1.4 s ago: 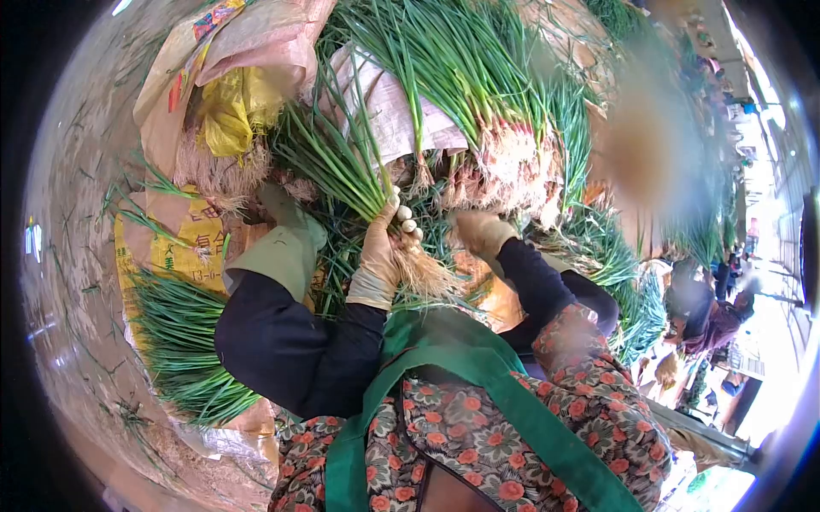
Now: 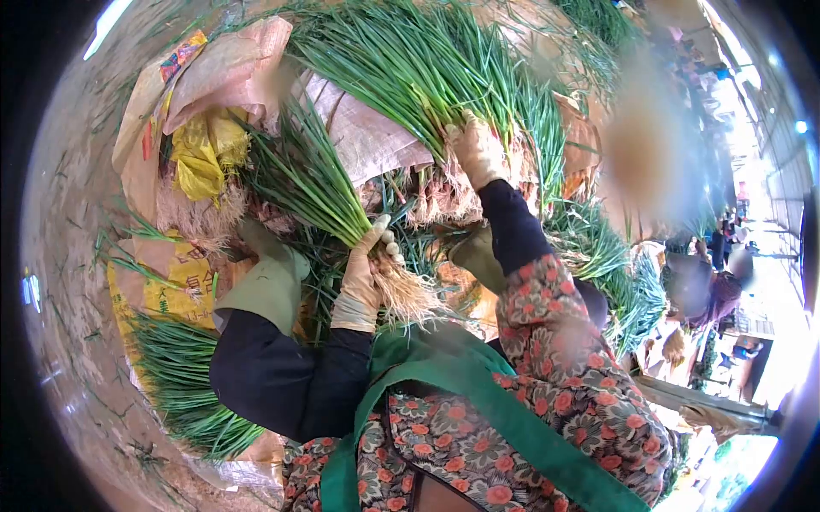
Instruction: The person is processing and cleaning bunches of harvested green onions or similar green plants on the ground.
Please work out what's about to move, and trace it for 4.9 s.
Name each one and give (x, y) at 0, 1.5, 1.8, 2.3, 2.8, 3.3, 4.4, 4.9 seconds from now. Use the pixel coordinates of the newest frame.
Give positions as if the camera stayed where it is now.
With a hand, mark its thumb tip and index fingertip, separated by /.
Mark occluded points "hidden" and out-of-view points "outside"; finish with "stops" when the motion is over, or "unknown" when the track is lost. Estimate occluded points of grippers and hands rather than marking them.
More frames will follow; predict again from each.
bunch of green onions: (336, 211) (348, 220) (349, 224) (341, 229) (366, 223) (353, 229) (341, 216) (355, 224)
single green onion stalk: hidden (383, 165) (387, 184) (382, 190) (413, 186) (399, 180) hidden hidden
left hand: (374, 226)/(382, 218) (395, 242)/(395, 241) (395, 241)/(397, 242) (387, 243)/(389, 245) (409, 242)/(414, 246) (401, 247)/(405, 253) (382, 231)/(392, 228) (398, 245)/(403, 250)
right hand: (450, 129)/(459, 122) (390, 210)/(389, 211) (427, 230)/(429, 229) (513, 182)/(508, 185) (491, 231)/(480, 230) (413, 224)/(418, 226) (425, 208)/(426, 200) (396, 182)/(393, 185)

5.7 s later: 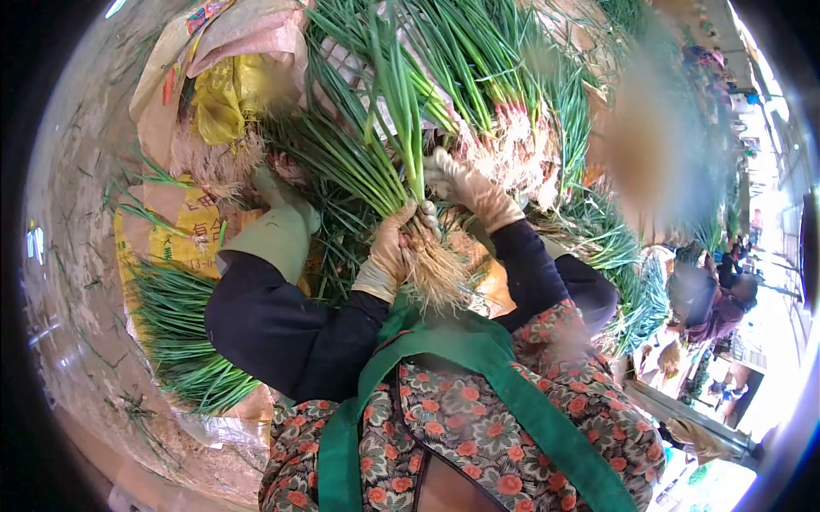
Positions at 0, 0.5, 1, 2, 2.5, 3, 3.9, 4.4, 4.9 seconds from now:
bunch of green onions: (378, 179) (371, 182) (367, 179) (350, 169) (367, 183) (335, 156) (363, 172) (354, 164) (365, 174)
left hand: (412, 200)/(422, 205) (405, 201)/(415, 208) (406, 202)/(419, 204) (397, 186)/(405, 190) (407, 202)/(413, 206) (361, 177)/(380, 169) (399, 192)/(410, 188) (376, 181)/(397, 178) (405, 193)/(412, 190)
right hand: (433, 168)/(422, 175) (415, 145)/(400, 160) (418, 187)/(417, 179) (447, 129)/(456, 128) (415, 168)/(404, 180) (433, 177)/(432, 165) (413, 166)/(404, 178) (433, 171)/(440, 163) (435, 216)/(423, 212)

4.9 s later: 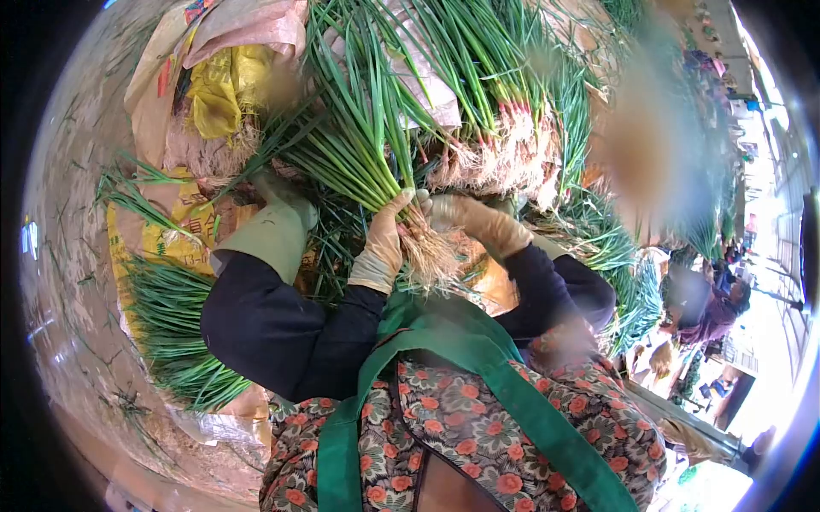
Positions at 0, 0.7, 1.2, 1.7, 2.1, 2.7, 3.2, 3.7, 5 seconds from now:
left hand: (407, 193)/(414, 190) (379, 182)/(405, 178) (384, 182)/(400, 179) (396, 191)/(407, 191) (405, 198)/(414, 198) (394, 185)/(413, 175) (417, 195)/(426, 197) (393, 188)/(413, 180) (410, 194)/(424, 201)
right hand: (436, 216)/(424, 213) (431, 152)/(436, 149) (435, 186)/(439, 171) (434, 200)/(423, 198) (416, 172)/(420, 175) (478, 186)/(479, 174) (441, 203)/(431, 208) (441, 179)/(437, 180) (443, 151)/(432, 153)

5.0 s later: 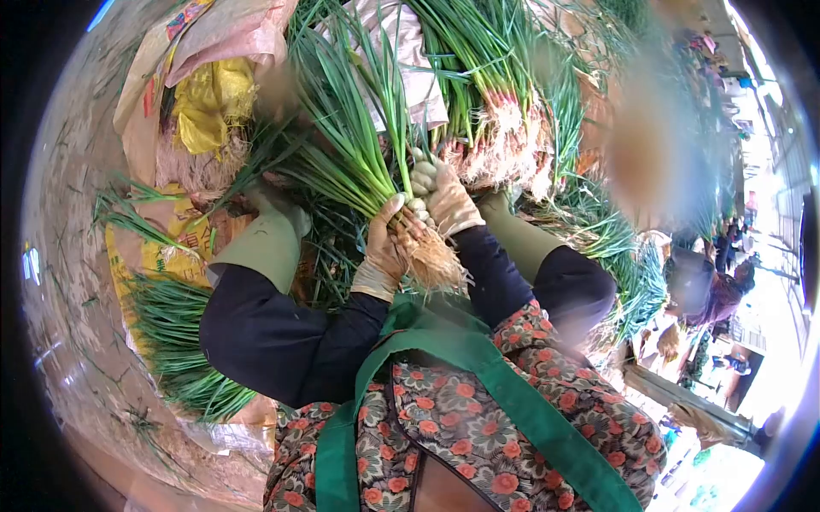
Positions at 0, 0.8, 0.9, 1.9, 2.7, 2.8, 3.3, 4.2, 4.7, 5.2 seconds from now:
bunch of green onions: (364, 173) (358, 150) (362, 157) (365, 164) (357, 160) (364, 160) (366, 165) (360, 154) (370, 167) (366, 166)
single green onion stalk: hidden hidden hidden (454, 70) (421, 82) hidden hidden hidden hidden hidden
left hand: (395, 195)/(410, 201) (395, 189)/(406, 175) (395, 187)/(409, 176) (402, 192)/(414, 190) (392, 183)/(404, 177) (395, 187)/(406, 185) (402, 191)/(414, 199) (389, 180)/(409, 179) (408, 192)/(419, 206) (392, 190)/(412, 201)
right hand: (427, 149)/(417, 152) (408, 233)/(405, 227) (459, 152)/(459, 141) (425, 158)/(416, 161) (437, 157)/(442, 148) (432, 223)/(429, 211) (434, 147)/(419, 152) (485, 136)/(472, 119) (428, 181)/(429, 174) (410, 153)/(394, 159)

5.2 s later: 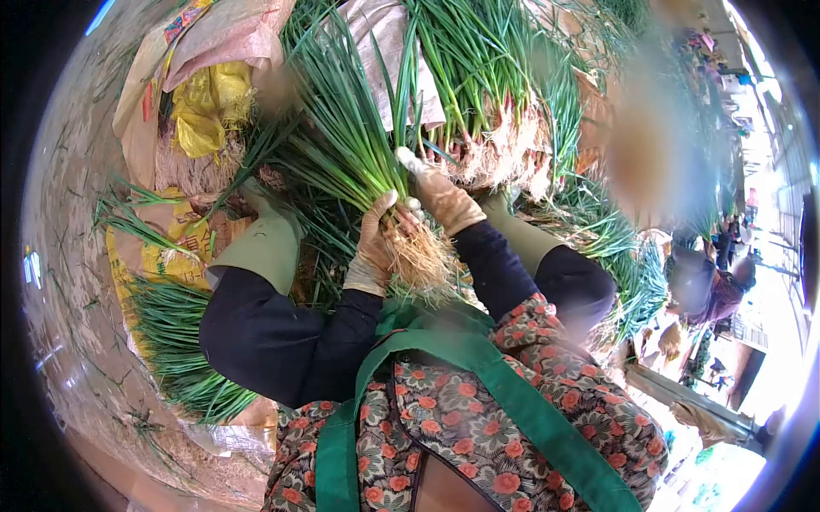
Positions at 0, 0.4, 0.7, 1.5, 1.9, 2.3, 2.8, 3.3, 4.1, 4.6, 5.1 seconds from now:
bunch of green onions: (363, 169) (363, 170) (365, 171) (355, 167) (360, 170) (359, 164) (369, 168) (366, 164) (380, 169) (380, 171) (363, 163)
left hand: (389, 192)/(409, 203) (397, 194)/(408, 203) (392, 194)/(407, 198) (386, 190)/(401, 189) (392, 195)/(404, 198) (378, 191)/(402, 181) (396, 192)/(411, 193) (374, 204)/(402, 196) (403, 193)/(422, 198) (416, 203)/(427, 209) (357, 193)/(399, 170)
right hand: (406, 155)/(391, 161) (412, 151)/(409, 155) (415, 144)/(408, 147) (416, 206)/(416, 193) (408, 169)/(407, 173) (457, 142)/(461, 140) (434, 214)/(423, 209) (419, 172)/(416, 168) (442, 187)/(432, 194) (419, 156)/(416, 161) (451, 222)/(452, 217)

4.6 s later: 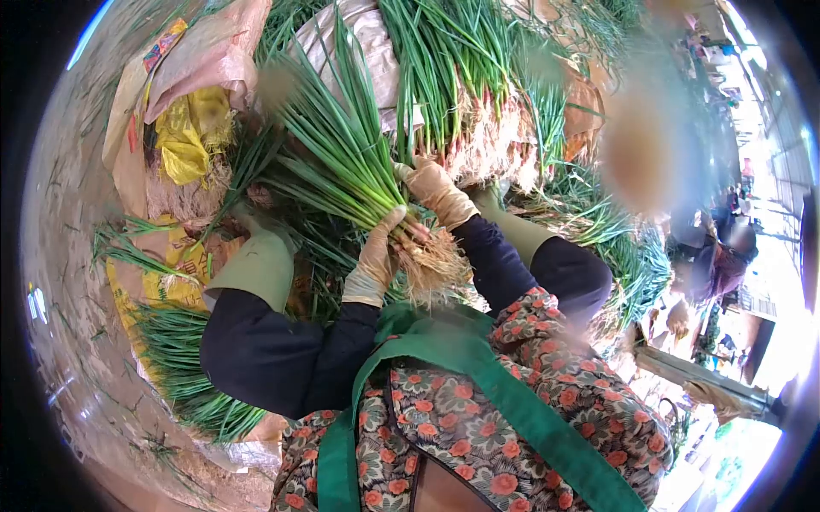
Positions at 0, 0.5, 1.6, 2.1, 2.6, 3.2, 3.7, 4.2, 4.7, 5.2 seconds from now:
bunch of green onions: (359, 182) (338, 177) (355, 179) (354, 182) (343, 169) (349, 173) (353, 176) (354, 174) (352, 176) (342, 182)
single green onion stalk: hidden hidden hidden hidden hidden hidden hidden hidden (424, 111) (395, 125)
left hand: (397, 210)/(409, 214) (335, 207)/(373, 179) (382, 204)/(398, 214) (375, 206)/(395, 209) (357, 201)/(388, 183) (369, 196)/(392, 201) (377, 202)/(396, 218) (366, 205)/(386, 224) (364, 208)/(385, 225) (343, 220)/(372, 216)
right hand: (398, 161)/(396, 167) (439, 224)/(440, 218) (403, 182)/(400, 190) (399, 184)/(393, 188) (444, 147)/(458, 142) (412, 231)/(403, 219) (395, 171)/(401, 172) (404, 152)/(396, 155) (393, 154)/(390, 160) (390, 153)/(383, 167)

